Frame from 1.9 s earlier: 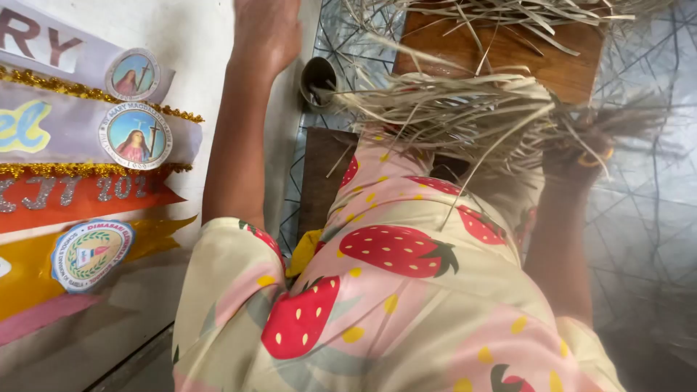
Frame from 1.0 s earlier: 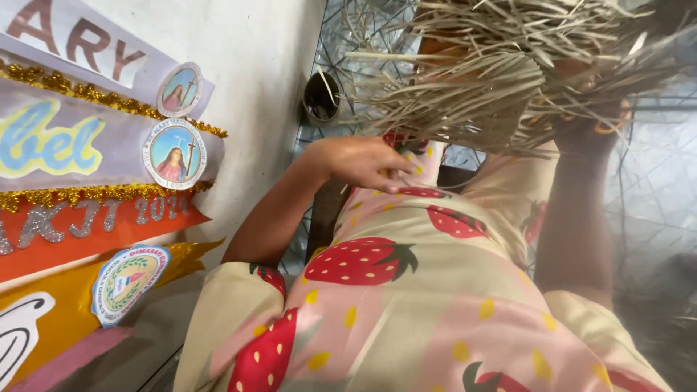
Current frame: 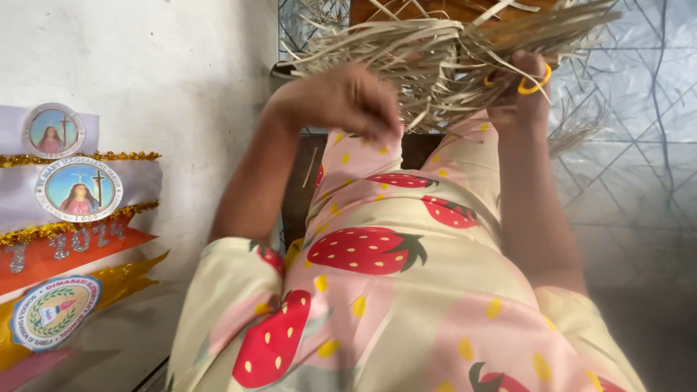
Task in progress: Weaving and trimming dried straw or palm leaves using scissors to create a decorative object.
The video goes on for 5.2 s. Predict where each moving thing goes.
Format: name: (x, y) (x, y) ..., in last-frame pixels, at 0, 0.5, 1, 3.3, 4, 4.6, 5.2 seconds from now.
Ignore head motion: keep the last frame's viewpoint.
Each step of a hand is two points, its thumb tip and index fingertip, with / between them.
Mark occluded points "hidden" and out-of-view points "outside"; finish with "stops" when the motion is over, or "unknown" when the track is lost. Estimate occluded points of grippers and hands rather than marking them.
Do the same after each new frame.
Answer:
woven palm-leaf piece with loose strands: (446, 63) (440, 75) (438, 70) (496, 177) (478, 180) (480, 183) (449, 119)
yellow-handled scissors: (525, 74) (531, 93) (512, 85) outside (541, 171) (538, 160) (514, 48)
left hand: (383, 139)/(396, 138) (251, 152)/(256, 144) (416, 113)/(417, 100) (476, 208)/(500, 129) (435, 72)/(447, 54) (428, 10)/outside (371, 129)/(397, 112)
right hand: (518, 58)/(515, 61) (524, 70)/(517, 66) (501, 52)/(498, 64) (665, 154)/(696, 101) (521, 183)/(516, 157) (517, 175)/(515, 151) (491, 68)/(499, 38)

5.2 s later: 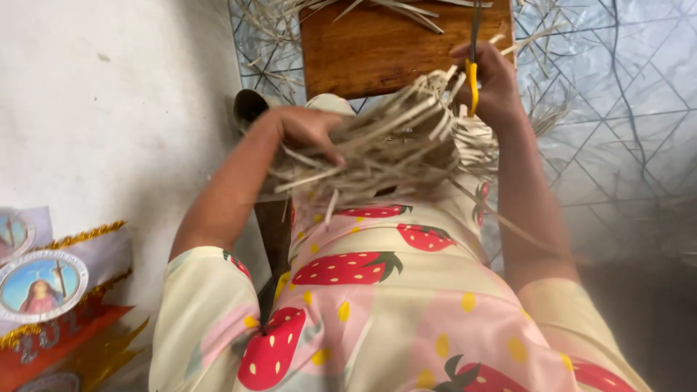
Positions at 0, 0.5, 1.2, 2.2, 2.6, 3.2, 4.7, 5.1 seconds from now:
woven palm-leaf piece with loose strands: (419, 142) (384, 127) (424, 115) (410, 121) (425, 119) (415, 113) (380, 125) (412, 115)
yellow-handled scissors: (472, 68) (427, 73) (495, 56) (451, 106) (482, 136) (483, 122) (466, 143) (466, 147)
right hand: (452, 88)/(456, 59) (417, 84)/(415, 60) (499, 43)/(494, 48) (439, 118)/(458, 101) (469, 137)/(481, 126) (470, 117)/(485, 110) (450, 138)/(465, 121) (465, 133)/(462, 123)

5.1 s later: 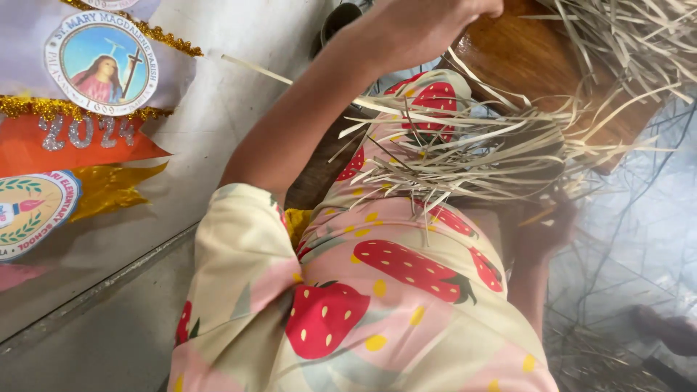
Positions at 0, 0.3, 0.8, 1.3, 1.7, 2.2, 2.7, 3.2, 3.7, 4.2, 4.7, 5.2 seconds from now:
woven palm-leaf piece with loose strands: (517, 155) (515, 154) (514, 155) (511, 146) (512, 146) (510, 146) (515, 151) (511, 148) (505, 143) (503, 132) (500, 132) (482, 136)
yellow-handled scissors: (542, 212) (540, 215) (544, 213) (545, 203) (540, 203) (542, 206) (545, 209) (551, 205) (579, 190) (443, 156) (455, 163) (471, 142)
left hand: (460, 19)/(461, 27) (451, 78)/(422, 87) (455, 50)/(461, 47) (428, 56)/(428, 31) (420, 94)/(408, 98) (342, 102)/(323, 105) (379, 121)/(382, 103) (352, 76)/(349, 87) (358, 82)/(354, 86) (330, 72)/(332, 82) (285, 60)/(284, 69) (282, 79)/(282, 91)
right hand: (551, 201)/(556, 192) (518, 195)/(557, 191) (541, 195)/(561, 191) (546, 193)/(562, 180) (530, 190)/(558, 180) (552, 190)/(552, 188) (521, 198)/(559, 190) (549, 194)/(566, 185) (567, 170)/(576, 158) (448, 161)/(435, 134) (464, 172)/(452, 138) (503, 150)/(483, 145)

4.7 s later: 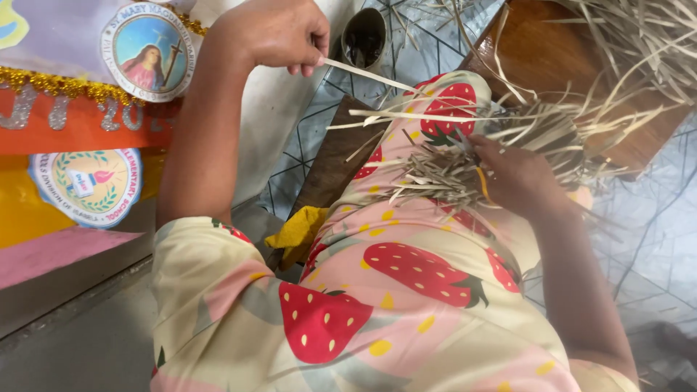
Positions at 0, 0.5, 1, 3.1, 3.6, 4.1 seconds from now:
woven palm-leaf piece with loose strands: (523, 136) (504, 140) (507, 137) (517, 154) stops
yellow-handled scissors: (476, 166) (493, 144) (477, 131) (550, 243) (548, 275) (528, 212)
left hand: (315, 61)/(314, 69) (312, 78)/(312, 90) (313, 90)/(315, 92) outside/(301, 4) unknown
right hand: (485, 175)/(473, 141) (527, 153)/(505, 148) (500, 140)/(478, 121) (530, 247)/(529, 204) (535, 268)/(554, 245) (524, 211)/(540, 187)

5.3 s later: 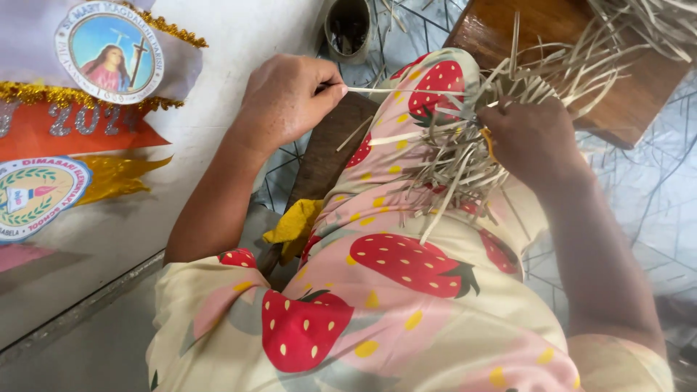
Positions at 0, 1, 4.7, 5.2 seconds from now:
woven palm-leaf piece with loose strands: (495, 125) (509, 131) stops
yellow-handled scissors: (482, 128) (573, 197) (552, 227) (548, 218)
left hand: (340, 87)/(332, 94) outside unknown
right hand: (513, 125)/(498, 123) (550, 201)/(556, 173) (539, 218)/(558, 209) (531, 210)/(557, 205)

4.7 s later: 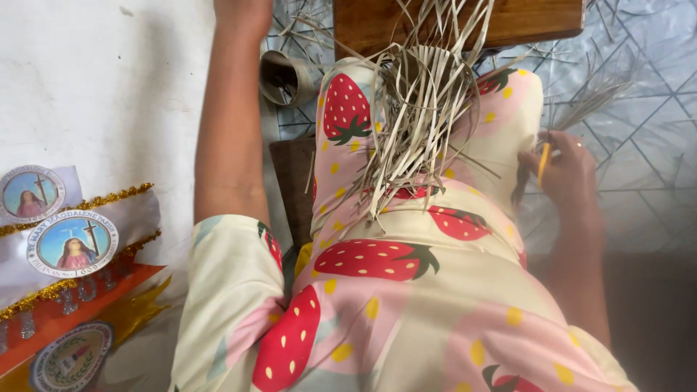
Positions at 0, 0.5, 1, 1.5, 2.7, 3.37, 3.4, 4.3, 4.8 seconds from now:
woven palm-leaf piece with loose strands: (425, 98) (425, 98) (436, 115) (420, 104) outside (476, 33) (475, 38) (408, 106) (419, 122)
yellow-handled scissors: (543, 158) (522, 157) (517, 171) (517, 161) hidden (558, 39) (553, 44) (528, 86) (555, 81)
right hand: (523, 157)/(540, 137) (502, 157)/(522, 141) (492, 165)/(515, 150) (494, 164)/(517, 147) (446, 33)/(447, 23) (520, 79)/(511, 61) (516, 78)/(507, 60) (535, 74)/(510, 37) (546, 38)/(527, 26)

